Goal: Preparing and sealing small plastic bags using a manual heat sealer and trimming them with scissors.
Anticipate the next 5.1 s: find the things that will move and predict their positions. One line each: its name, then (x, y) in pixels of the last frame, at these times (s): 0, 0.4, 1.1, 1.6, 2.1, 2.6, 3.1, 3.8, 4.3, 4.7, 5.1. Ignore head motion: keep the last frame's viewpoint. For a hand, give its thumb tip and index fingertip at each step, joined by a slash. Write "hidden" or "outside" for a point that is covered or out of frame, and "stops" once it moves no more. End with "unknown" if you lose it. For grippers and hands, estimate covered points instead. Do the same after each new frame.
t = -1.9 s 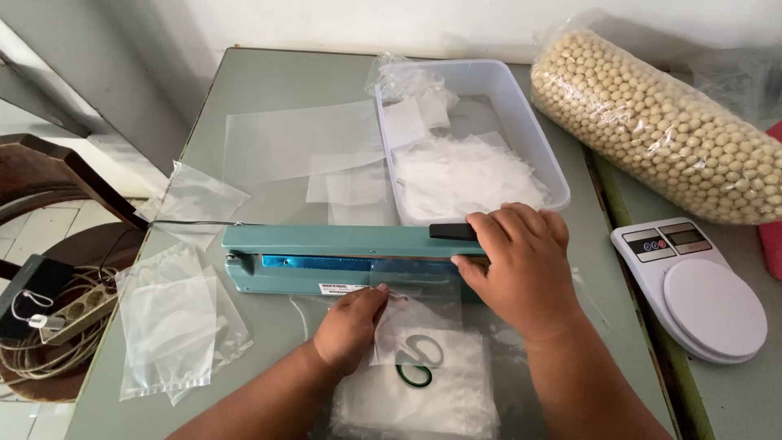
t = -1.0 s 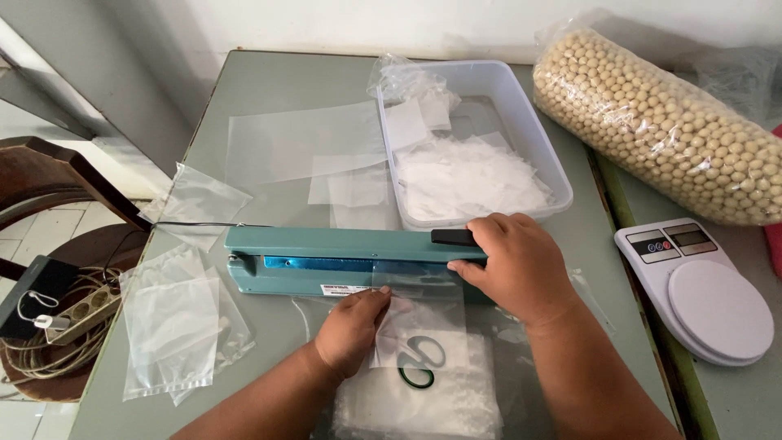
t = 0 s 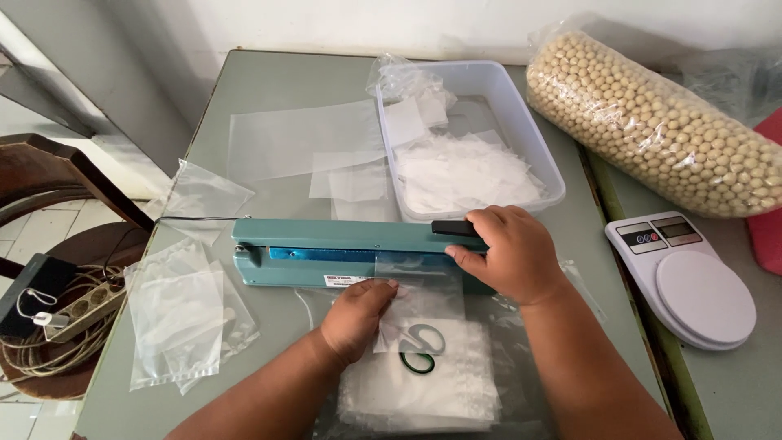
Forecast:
left hand: (393, 282)/(398, 307) (395, 285)/(404, 296) (396, 284)/(405, 293) (396, 284)/(406, 292) (393, 285)/(402, 292) (397, 284)/(406, 293) (399, 287)/(406, 295) (398, 287)/(405, 294) (390, 289)/(397, 295) (393, 288)/(401, 295) (397, 287)/(405, 294)
right hand: (452, 249)/(472, 223) (455, 239)/(470, 219) (458, 240)/(472, 220) (458, 239)/(471, 220) (459, 240)/(472, 221) (454, 255)/(473, 220) (454, 256)/(474, 220) (472, 257)/(474, 221) (488, 249)/(478, 221) (469, 252)/(473, 220) (466, 252)/(471, 219)

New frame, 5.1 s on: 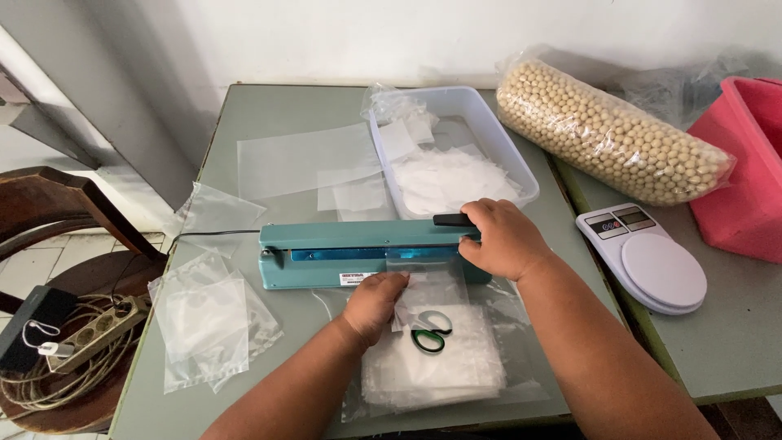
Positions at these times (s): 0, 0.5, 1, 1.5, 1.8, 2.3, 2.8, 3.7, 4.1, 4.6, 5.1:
teal heat sealer with black handle: (382, 252) (382, 250) (379, 236) (387, 235) stops
small clear plastic bag: (429, 290) (430, 288) (428, 281) (428, 282) (430, 279) (428, 276) (430, 273) (431, 289) (449, 279) (544, 269) (545, 273)
left hand: (405, 279)/(412, 285) (405, 275)/(412, 283) (407, 272)/(418, 283) (409, 275)/(416, 283) (405, 280)/(413, 289) (407, 276)/(414, 288) (404, 277)/(414, 288) (404, 275)/(408, 279) (409, 282)/(415, 283) (432, 309)/(431, 299) (433, 313)/(434, 301)
right hand: (464, 240)/(466, 212) (464, 237)/(466, 209) (461, 191)/(472, 167) (455, 243)/(467, 279) (451, 240)/(453, 267) (453, 243)/(451, 260) (461, 242)/(457, 258) (462, 284)/(455, 288) (494, 263)/(484, 269) (571, 247)/(571, 251) (535, 278)/(576, 252)

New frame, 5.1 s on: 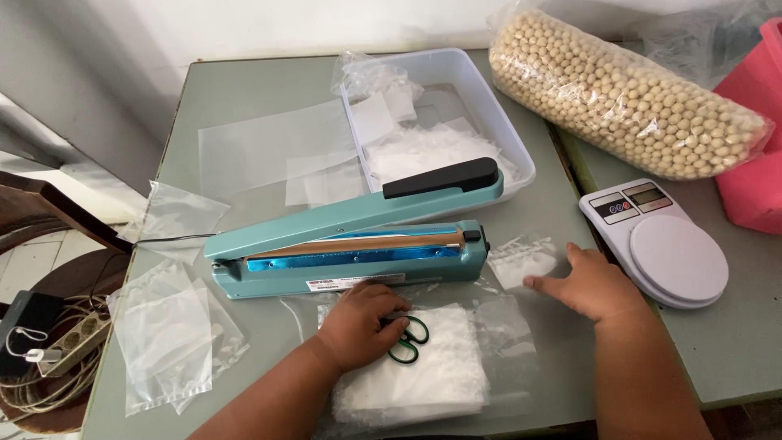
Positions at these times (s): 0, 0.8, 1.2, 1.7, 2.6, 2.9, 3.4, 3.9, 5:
small clear plastic bag: (538, 269) (525, 262) (559, 264) (423, 287) (432, 288) (410, 316) (403, 282) (527, 282) (567, 356)
small clear plastic bag: (532, 271) (524, 266) (558, 269) (420, 292) (429, 293) (406, 321) (399, 287) (524, 286) (567, 359)
left hand: (407, 322)/(409, 308) (407, 325)/(410, 309) (399, 314)/(397, 298) (376, 291)/(401, 281) (369, 283)/(397, 281) (383, 327)/(417, 303) (361, 284)/(383, 283) (416, 364)/(425, 325) (411, 333)/(409, 330)
right hand: (525, 277)/(574, 243) (534, 272)/(544, 277) (588, 260)/(595, 249) (451, 285)/(441, 275) (472, 286)/(466, 278) (439, 310)/(444, 308) (425, 325)/(411, 303) (559, 278)/(549, 281) (599, 345)/(591, 343)

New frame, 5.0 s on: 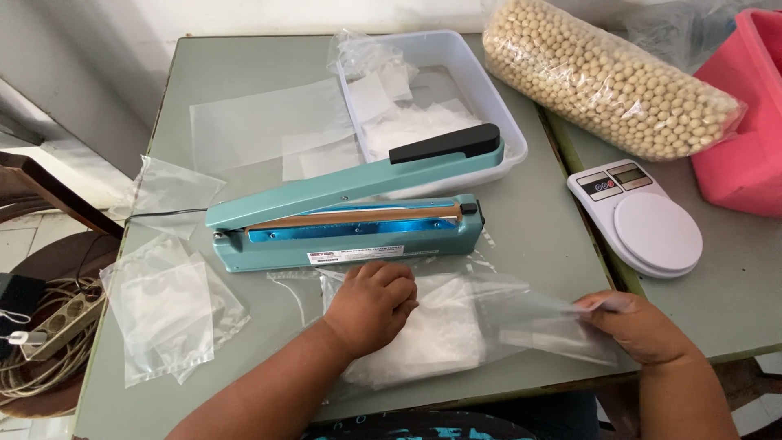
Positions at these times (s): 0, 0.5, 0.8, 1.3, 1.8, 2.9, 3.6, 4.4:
small clear plastic bag: (556, 324) (539, 317) (505, 315) (477, 314) (464, 317) (449, 318) (443, 322) (428, 321)
small clear plastic bag: (556, 325) (539, 318) (505, 316) (477, 315) (464, 318) (449, 319) (443, 323) (428, 322)
left hand: (412, 300)/(410, 298) (412, 302)/(409, 301) (413, 306)/(408, 302) (413, 309)/(411, 303) (413, 313)/(414, 287) (421, 327)/(413, 275) (397, 386)/(414, 280) (416, 376)/(421, 280)
right hand: (586, 313)/(578, 311) (547, 289)/(539, 291) (522, 292)/(510, 295) (506, 287)/(496, 291) (498, 306)/(502, 316) (481, 323)/(487, 329) (484, 325)/(484, 335) (459, 317)/(465, 327)

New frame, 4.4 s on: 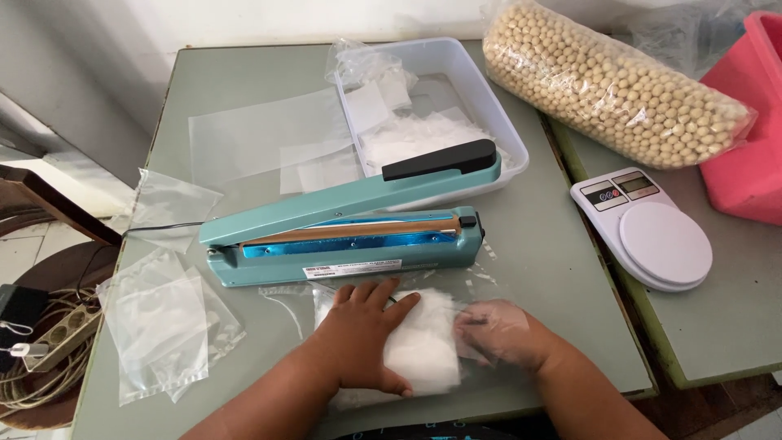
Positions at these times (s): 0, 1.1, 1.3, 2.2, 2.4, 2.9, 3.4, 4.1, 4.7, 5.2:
long clear plastic bag: hidden hidden hidden (410, 140) (412, 135) (420, 132) (433, 121) (543, 28) (423, 285) (403, 307)
left hand: (411, 395)/(418, 295) (423, 341)/(412, 288) (416, 326)/(406, 282) (414, 320)/(404, 278) (418, 315)/(406, 276) (414, 314)/(404, 279) (414, 316)/(404, 280) (415, 313)/(405, 278) (410, 334)/(341, 277) (373, 274)/(378, 284)
right hand: (456, 332)/(463, 343) (536, 219)/(519, 219) (501, 137)/(488, 135) (443, 113)/(440, 125) (453, 114)/(450, 122) (463, 103)/(452, 113) (479, 78)/(473, 74) (602, 9)/(605, 13) (454, 235)/(460, 229) (466, 249)/(427, 250)

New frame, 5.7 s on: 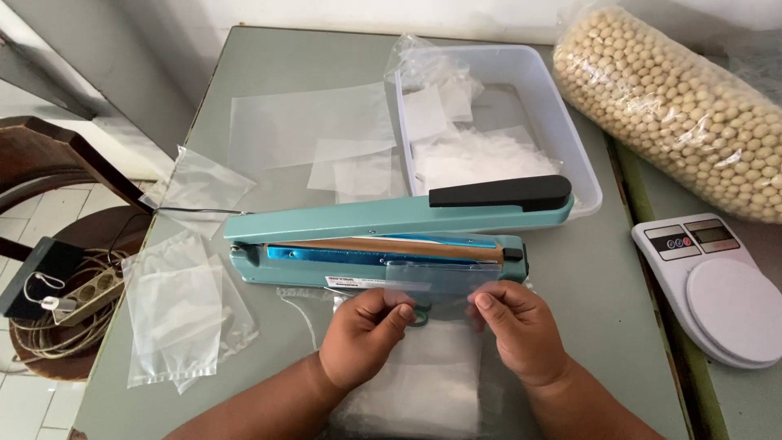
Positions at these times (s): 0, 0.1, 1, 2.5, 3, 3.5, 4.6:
left hand: (408, 308)/(411, 311) (403, 305)/(411, 308) (391, 294)/(401, 279) (385, 287)/(410, 300) (386, 286)/(411, 299) (387, 287)/(410, 301) (394, 293)/(410, 300)
right hand: (482, 298)/(469, 303) (479, 298)/(468, 310) (466, 300)/(459, 317) (498, 242)/(514, 206) (484, 246)/(499, 219) (477, 256)/(496, 232) (476, 258)/(495, 234)

